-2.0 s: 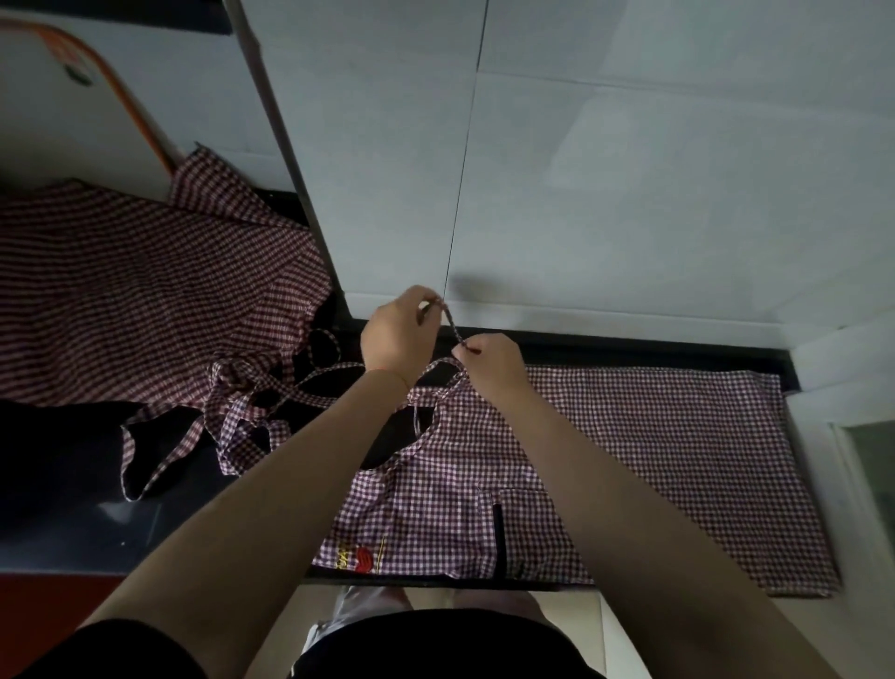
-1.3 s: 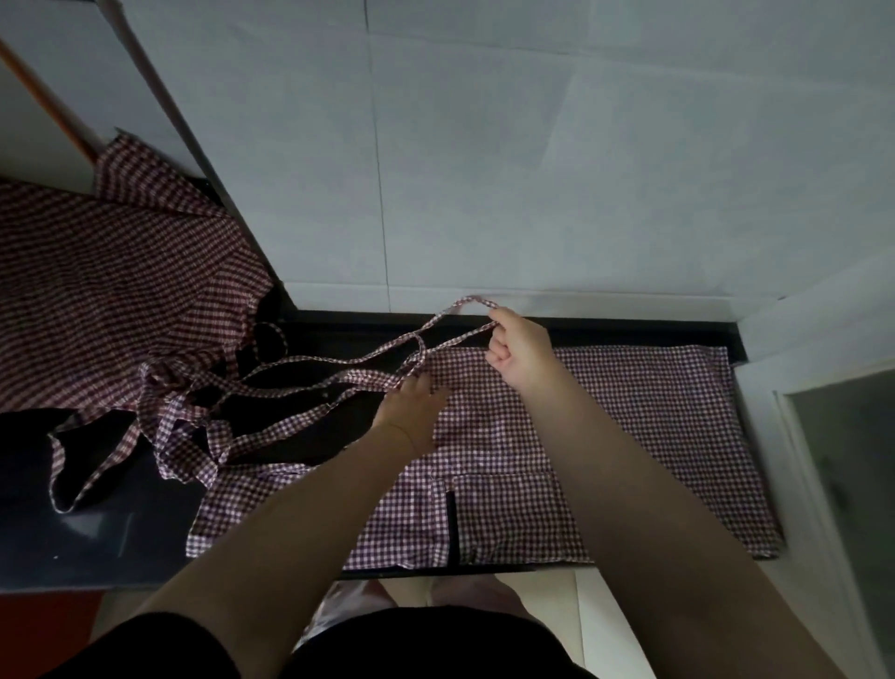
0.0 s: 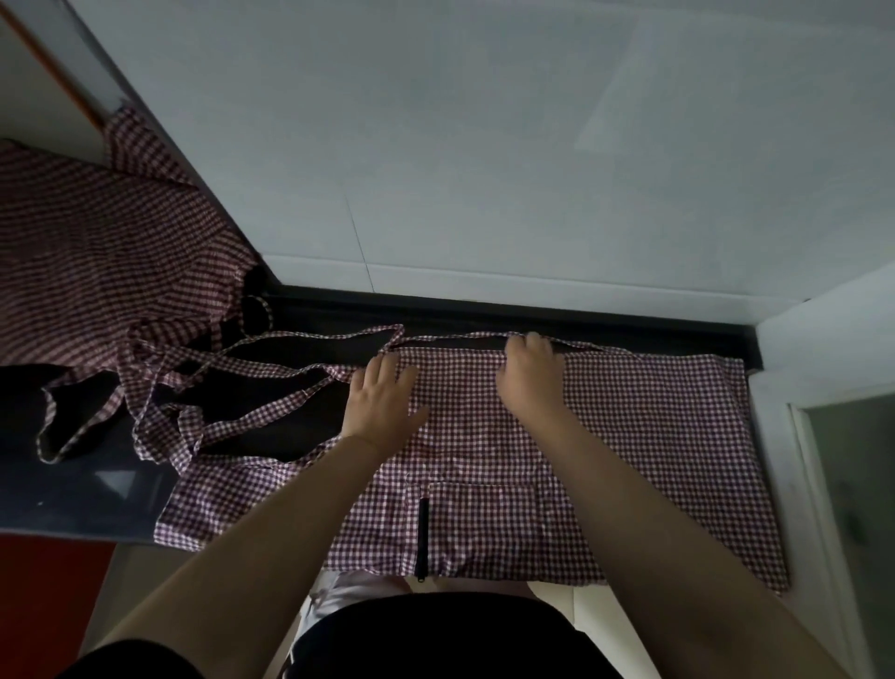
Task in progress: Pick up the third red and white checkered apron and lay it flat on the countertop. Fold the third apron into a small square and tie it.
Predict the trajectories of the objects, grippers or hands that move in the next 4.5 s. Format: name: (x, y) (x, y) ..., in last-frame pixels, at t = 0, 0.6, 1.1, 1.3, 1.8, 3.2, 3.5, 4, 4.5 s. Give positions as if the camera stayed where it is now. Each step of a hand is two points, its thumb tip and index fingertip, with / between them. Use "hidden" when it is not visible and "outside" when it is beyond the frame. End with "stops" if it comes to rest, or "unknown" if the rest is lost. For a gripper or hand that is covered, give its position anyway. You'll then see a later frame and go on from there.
red and white checkered apron: (482, 459) (458, 461) (482, 456) (480, 457) (482, 444) (466, 438) (460, 442) (490, 446) (506, 444)
left hand: (431, 410)/(413, 366) (416, 410)/(405, 362) (419, 413)/(410, 353) (417, 413)/(410, 346) (456, 429)/(438, 360) (447, 511)/(447, 461) (434, 513)/(431, 458) (486, 431)/(468, 410) (500, 362)/(493, 331)
right hand: (507, 361)/(511, 343) (412, 339)/(409, 321) (574, 338)/(574, 329) (600, 339)/(619, 314) (532, 367)/(526, 325) (472, 496)/(485, 457) (580, 524)/(604, 494) (633, 483)/(654, 458) (627, 377)/(636, 346)

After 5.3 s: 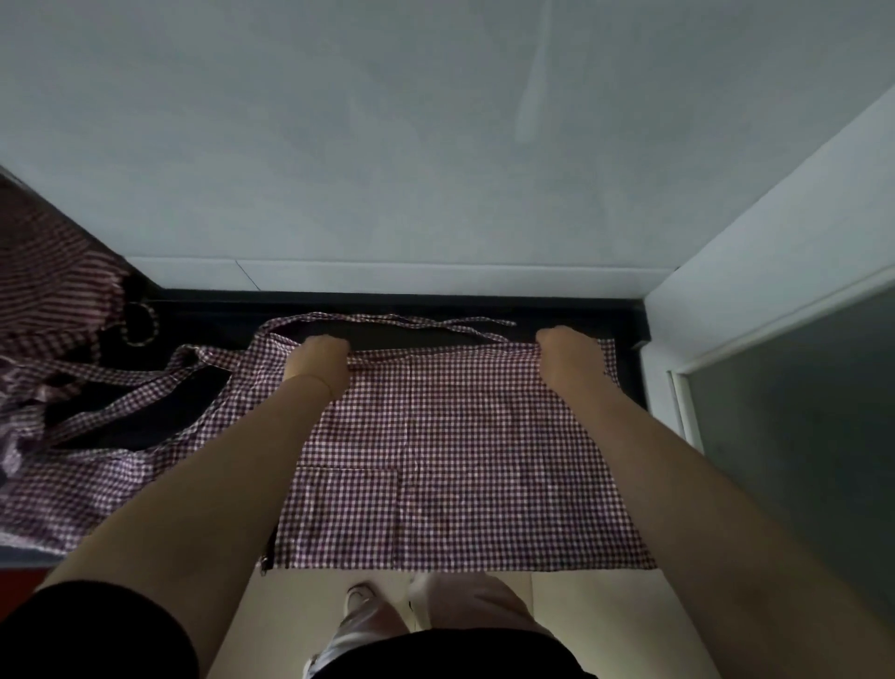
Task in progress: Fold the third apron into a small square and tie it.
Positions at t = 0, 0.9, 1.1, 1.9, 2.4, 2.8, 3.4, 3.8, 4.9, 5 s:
red and white checkered apron: (399, 451) (358, 425) (337, 424) (344, 399) (358, 382) (351, 404) (362, 406) (347, 402) stops
left hand: (337, 363)/(338, 355) (337, 501)/(340, 454) (304, 479)/(300, 448) (299, 394)/(302, 392) (319, 419)/(322, 420) (294, 435)/(295, 441) (344, 438)/(350, 452) (428, 462)/(390, 395) (379, 452)/(388, 437) (382, 456)/(391, 442)
right hand: (544, 341)/(546, 350) (548, 450)/(558, 436) (571, 444)/(569, 442) (551, 366)/(544, 369) (560, 364)/(576, 363) (579, 431)/(581, 433) (607, 433)/(607, 434) (620, 445)/(626, 448) (634, 433)/(624, 432) (623, 440)/(621, 445)

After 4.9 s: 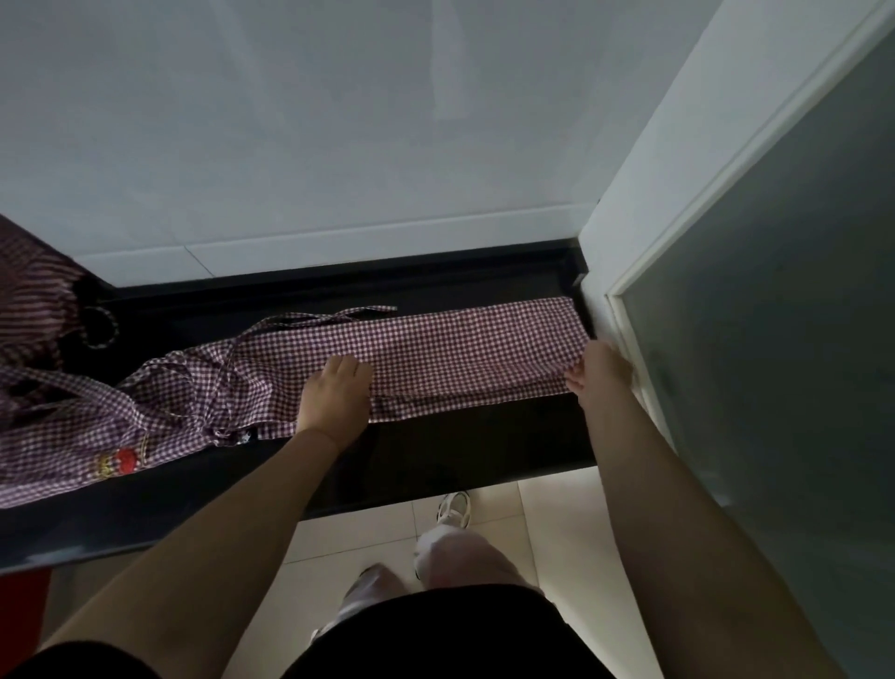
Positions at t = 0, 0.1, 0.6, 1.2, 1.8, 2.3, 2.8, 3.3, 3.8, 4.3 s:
red and white checkered apron: (315, 367) (313, 369) (310, 378) (312, 378) (312, 377) (374, 373) (339, 365) (314, 375) (309, 379) (304, 392)
left hand: (351, 407)/(358, 392) (355, 410)/(362, 396) (386, 374)/(376, 354) (413, 380)/(393, 329) (415, 377)/(394, 328) (379, 352)/(375, 323) (213, 401)/(210, 390) (228, 361)/(220, 386) (190, 400)/(190, 390) (252, 423)/(246, 373)
right hand: (582, 354)/(574, 356) (574, 364)/(575, 371) (535, 328)/(540, 310) (542, 322)/(560, 295) (499, 331)/(508, 301) (469, 348)/(471, 315) (325, 390)/(328, 382) (306, 402)/(320, 387) (307, 404)/(318, 382) (285, 354)/(312, 355)

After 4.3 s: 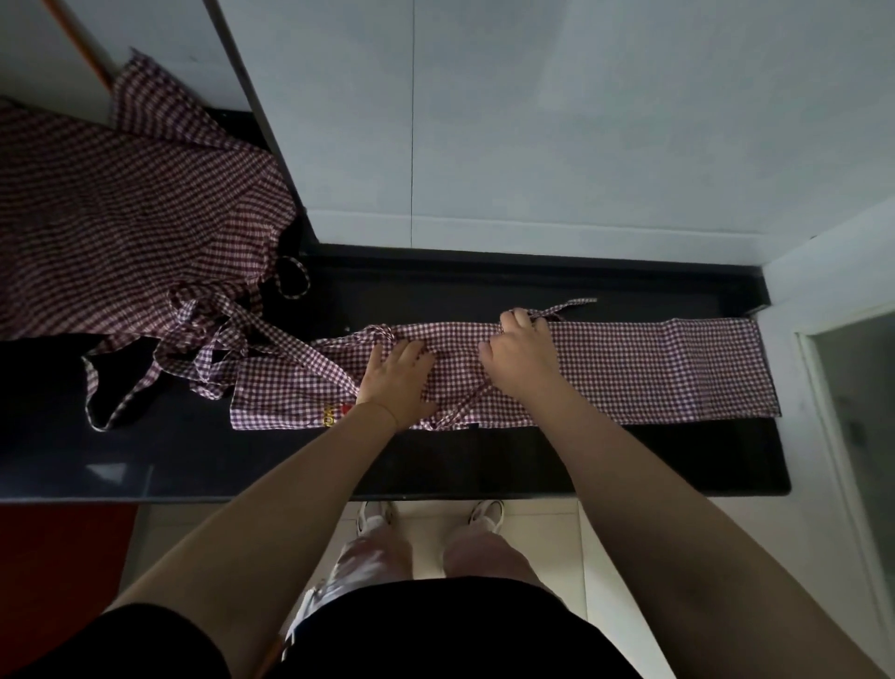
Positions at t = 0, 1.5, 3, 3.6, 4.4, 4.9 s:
red and white checkered apron: (489, 378) (505, 371) (461, 367) (477, 370) (455, 370) (470, 364)
left hand: (436, 399)/(430, 349) (428, 374)/(415, 372) (345, 320)/(352, 310) (437, 416)/(429, 333) (237, 380)/(225, 379) (249, 364)/(202, 342)
right hand: (483, 340)/(495, 342) (478, 429)/(489, 376) (467, 364)/(473, 346) (460, 404)/(490, 341) (325, 396)/(334, 356) (313, 360)/(327, 343)

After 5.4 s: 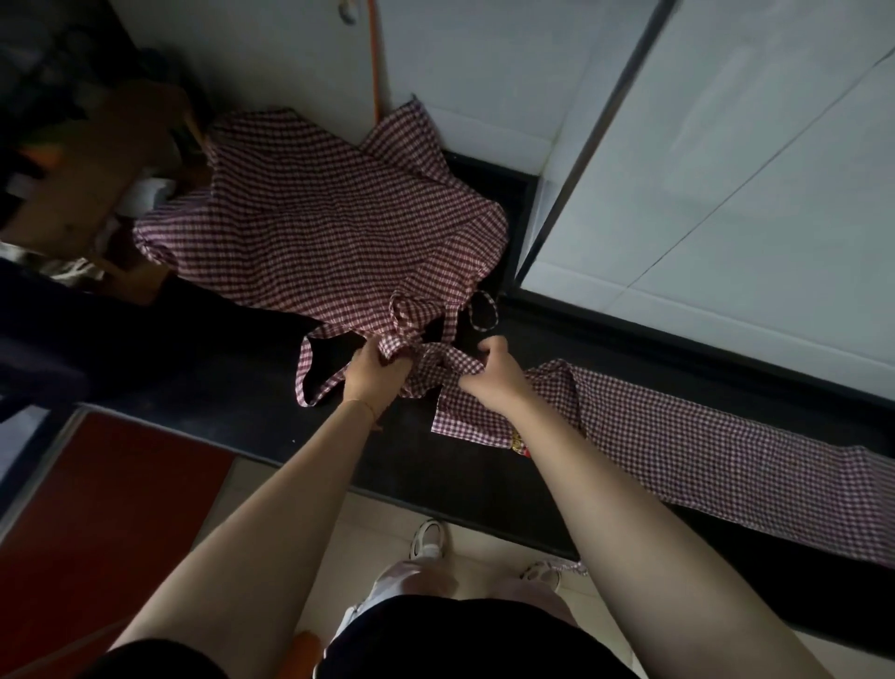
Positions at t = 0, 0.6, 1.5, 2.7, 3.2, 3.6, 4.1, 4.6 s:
red and white checkered apron: (636, 437) (628, 435) (742, 468) (732, 468) (736, 469) (732, 468) (736, 468) (743, 464)
left hand: (412, 357)/(396, 343) (433, 339)/(439, 342) (552, 406)/(548, 382) (605, 422)/(602, 402) (614, 446)/(627, 416) (624, 460)/(631, 419) (618, 463)/(625, 420) (634, 438)/(630, 408)
right hand: (461, 377)/(475, 349) (429, 384)/(454, 325) (670, 436)/(657, 425) (761, 442)/(743, 444) (779, 474)/(760, 469) (735, 404)/(751, 405) (793, 439)/(789, 444) (668, 438)/(673, 410)

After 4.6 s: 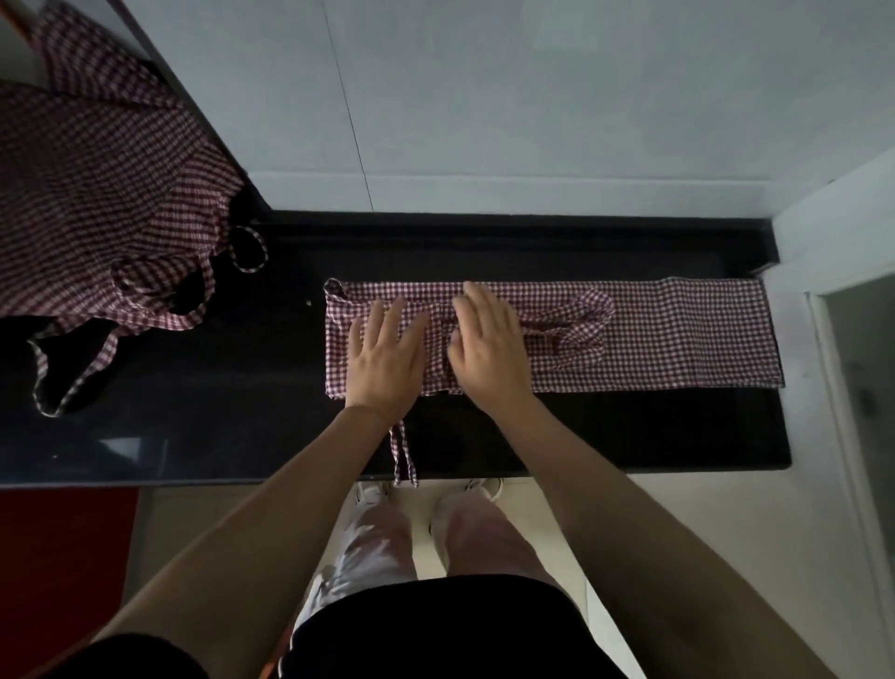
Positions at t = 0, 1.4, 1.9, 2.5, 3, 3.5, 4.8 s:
red and white checkered apron: (538, 336) (489, 347) (482, 345) (509, 342) (549, 339) (484, 336) (454, 342)
left hand: (423, 344)/(423, 312) (478, 348)/(476, 297) (583, 374)/(557, 313) (604, 366)/(570, 305) (438, 334)/(407, 327) (374, 314)/(396, 342) (425, 345)/(415, 299)
right hand: (459, 332)/(462, 301) (610, 340)/(620, 326) (691, 352)/(702, 352) (738, 317)/(737, 319) (613, 304)/(614, 296) (388, 328)/(400, 315) (503, 336)/(512, 302)

